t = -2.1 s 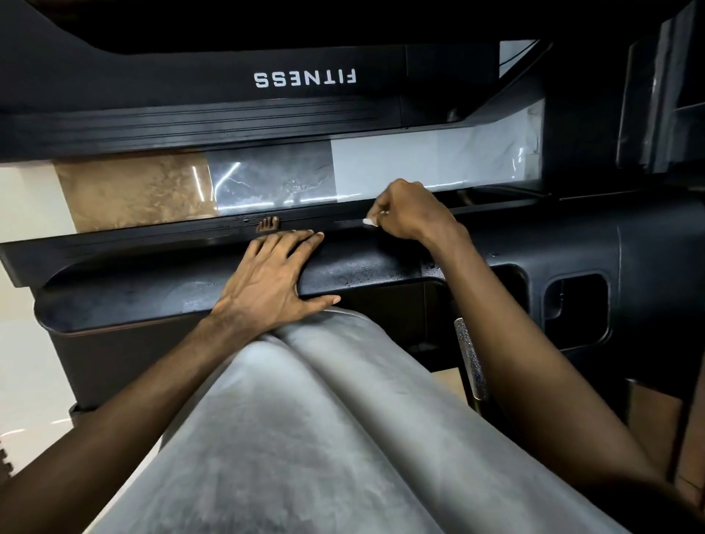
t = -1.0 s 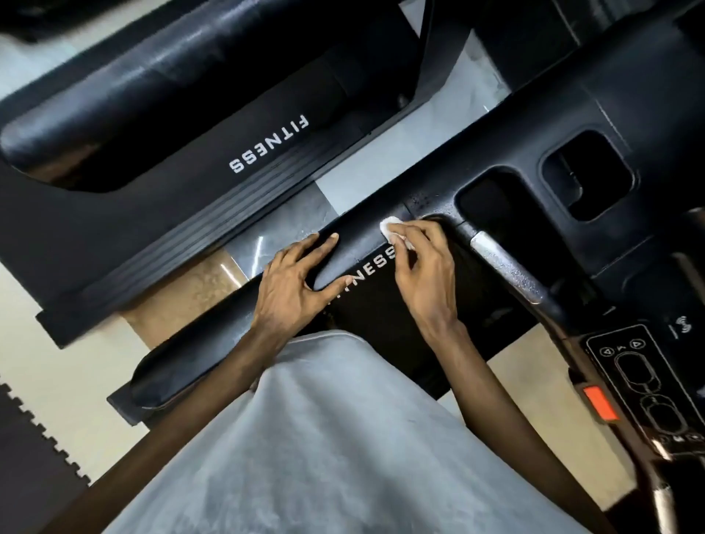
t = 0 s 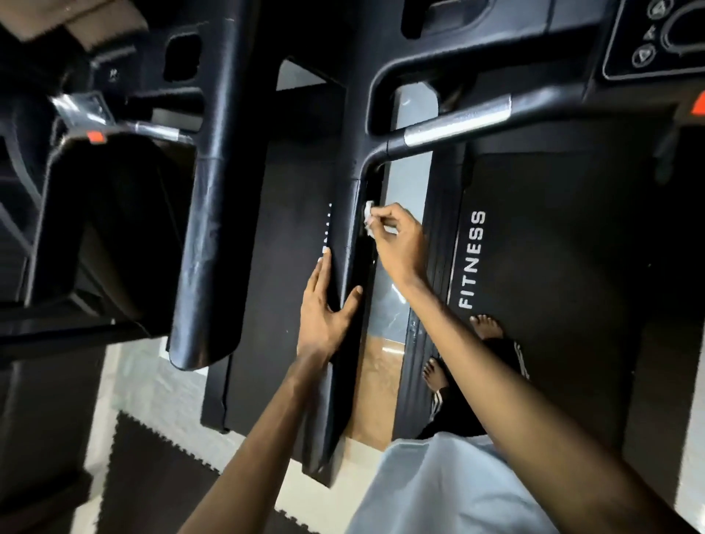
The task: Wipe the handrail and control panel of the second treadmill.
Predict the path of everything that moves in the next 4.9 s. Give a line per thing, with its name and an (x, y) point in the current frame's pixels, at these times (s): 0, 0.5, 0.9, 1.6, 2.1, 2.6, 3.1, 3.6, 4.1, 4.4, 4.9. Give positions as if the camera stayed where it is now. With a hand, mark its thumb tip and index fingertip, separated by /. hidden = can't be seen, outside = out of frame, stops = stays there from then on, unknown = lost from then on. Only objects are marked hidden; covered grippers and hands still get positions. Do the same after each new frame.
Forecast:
small white wipe: (369, 216) (369, 217) (354, 231) (370, 246) (378, 207) (375, 252) (358, 240) (340, 301) (356, 344) (365, 327) (344, 358)
left hand: (359, 287)/(327, 250) (349, 294)/(331, 263) (344, 311)/(327, 278) (340, 309)/(328, 281) (340, 308)/(327, 281) (341, 308)/(328, 282) (337, 355)/(322, 328) (334, 383)/(320, 352) (335, 387)/(323, 355) (330, 398)/(321, 366) (315, 419)/(312, 390)
right hand: (373, 222)/(371, 217) (370, 230)/(367, 225) (360, 237)/(352, 229) (366, 247)/(368, 249) (380, 217)/(378, 212) (377, 257)/(375, 252) (360, 254)/(356, 247) (348, 308)/(347, 311) (354, 353)/(353, 356) (366, 333)/(363, 332) (348, 360)/(342, 362)

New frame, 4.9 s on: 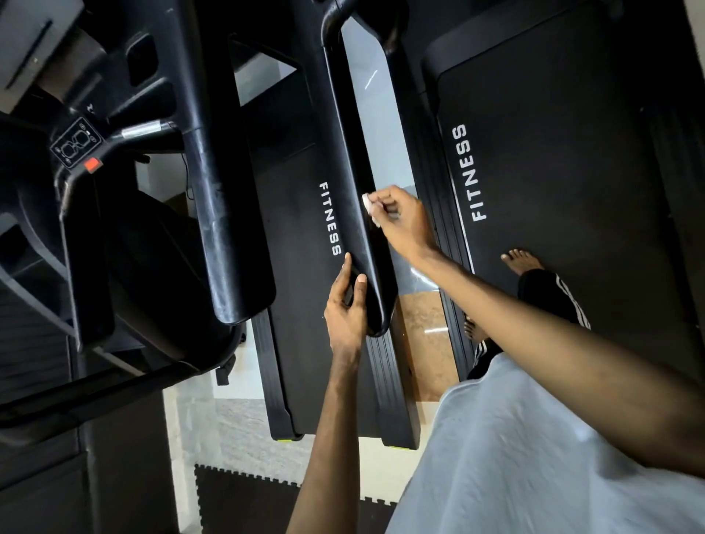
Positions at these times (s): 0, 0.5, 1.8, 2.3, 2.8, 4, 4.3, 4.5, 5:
small white wipe: (368, 204) (353, 204) (393, 324) (388, 320) (370, 267) (318, 76) (310, 39) (309, 13) (294, 3)
left hand: (363, 278)/(352, 258) (364, 283)/(352, 263) (365, 292)/(350, 272) (365, 292)/(351, 271) (364, 291)/(350, 270) (351, 167)/(327, 165) (346, 141)/(322, 143) (339, 119)/(316, 121) (324, 62)/(300, 77)
right hand: (373, 208)/(368, 205) (361, 205)/(355, 203) (391, 320)/(393, 312) (389, 322)/(388, 319) (378, 272)/(370, 264) (323, 67)/(323, 81) (324, 22)/(323, 44) (328, 0)/(321, 13) (311, 1)/(301, 11)

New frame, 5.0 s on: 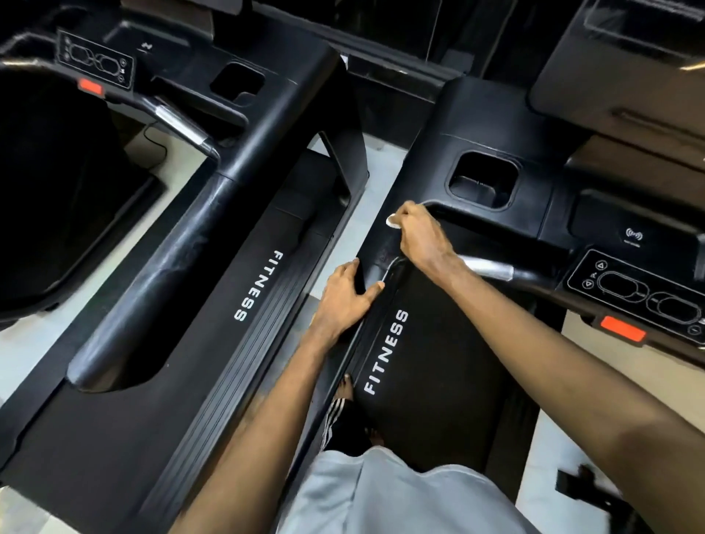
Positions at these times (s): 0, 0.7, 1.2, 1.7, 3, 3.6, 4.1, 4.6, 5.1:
small white wipe: (392, 221) (384, 195) (415, 183) (448, 191) (503, 149) (466, 178) (459, 194) (466, 172) (478, 197)
left hand: (381, 282)/(353, 258) (386, 275)/(359, 248) (403, 247)/(368, 225) (415, 219)/(386, 199) (437, 202)/(423, 167) stops
right hand: (404, 235)/(391, 228) (375, 211)/(388, 195) (404, 209)/(414, 186) (440, 219)/(450, 190) (495, 176)/(509, 150) (494, 184)/(483, 186) (468, 199)/(464, 207) (487, 182)/(477, 181) (483, 201)/(474, 205)

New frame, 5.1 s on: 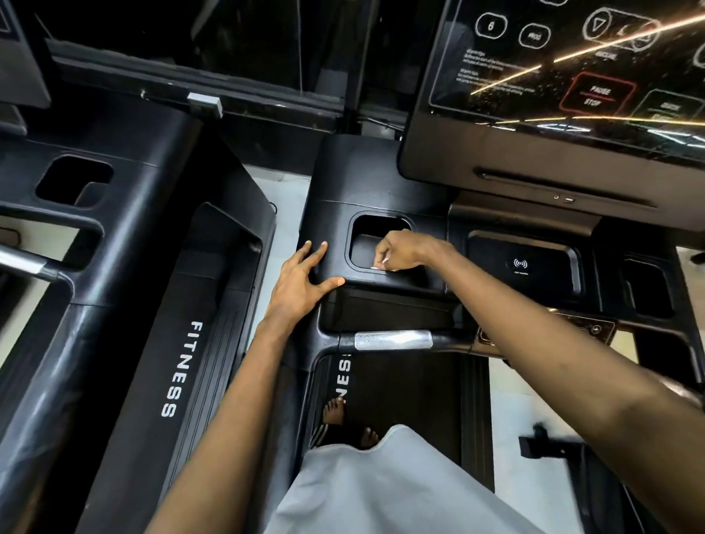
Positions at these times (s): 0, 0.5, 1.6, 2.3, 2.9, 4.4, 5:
small white wipe: (381, 262) (400, 272) outside outside outside outside outside
left hand: (343, 279)/(323, 244) (343, 283)/(327, 246) outside outside outside outside outside
right hand: (387, 266)/(380, 270) (405, 275)/(394, 272) outside outside outside outside outside

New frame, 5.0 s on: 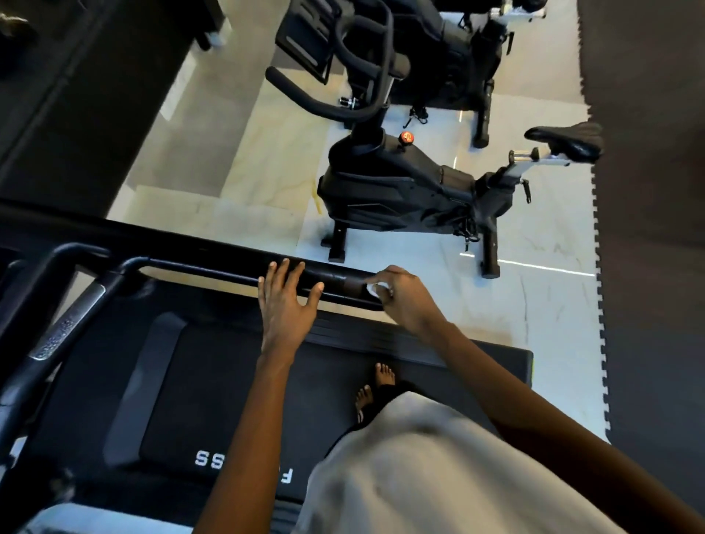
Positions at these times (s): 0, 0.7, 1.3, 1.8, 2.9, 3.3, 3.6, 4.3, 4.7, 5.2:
small white wipe: (374, 290) (393, 280) (377, 269) (366, 268) (354, 262) (341, 259) (330, 257) (307, 253) (318, 247) (311, 252)
left hand: (317, 283)/(299, 265) (330, 290)/(297, 277) (352, 286)/(326, 288) (318, 281)/(299, 287) (301, 278)/(284, 278) (291, 276)/(273, 274) (292, 278)/(270, 273) (264, 277)/(268, 296) stops
right hand: (376, 283)/(373, 295) (397, 276)/(389, 277) (385, 267)/(373, 269) (381, 278)/(358, 265) (361, 268)/(348, 261) (355, 253)/(343, 258) (353, 249)/(342, 263) (326, 268)/(311, 251) (324, 252)/(314, 253) (317, 256)/(307, 257)

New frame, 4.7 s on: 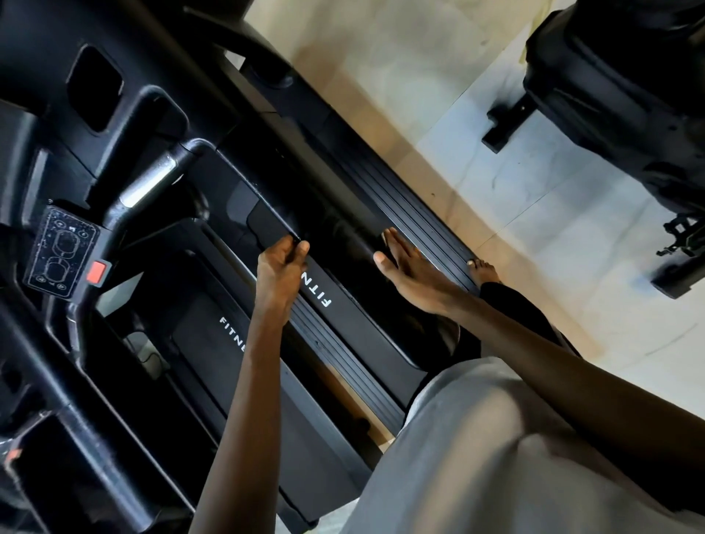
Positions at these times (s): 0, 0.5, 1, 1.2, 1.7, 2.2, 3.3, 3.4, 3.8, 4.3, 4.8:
small white wipe: (386, 238) (380, 231) (345, 246) (323, 227) (307, 221) (287, 227) hidden hidden hidden (301, 168) (300, 167)
left hand: (305, 244)/(303, 258) (304, 243)/(304, 256) (305, 243)/(305, 257) (300, 241)/(306, 252) (269, 219)/(274, 217) (244, 176)/(252, 179) (249, 176)/(253, 177) (249, 176)/(254, 178) (249, 178)/(255, 183) (251, 178)/(257, 186) (241, 173)/(251, 183)
right hand: (377, 263)/(384, 233) (375, 251)/(380, 225) (346, 284)/(348, 238) (329, 272)/(332, 224) (309, 260)/(316, 213) (292, 272)/(298, 222) (328, 215)/(358, 195) (323, 199)/(349, 186) (306, 185)/(330, 171) (285, 196)/(308, 163) (280, 203)/(308, 165)

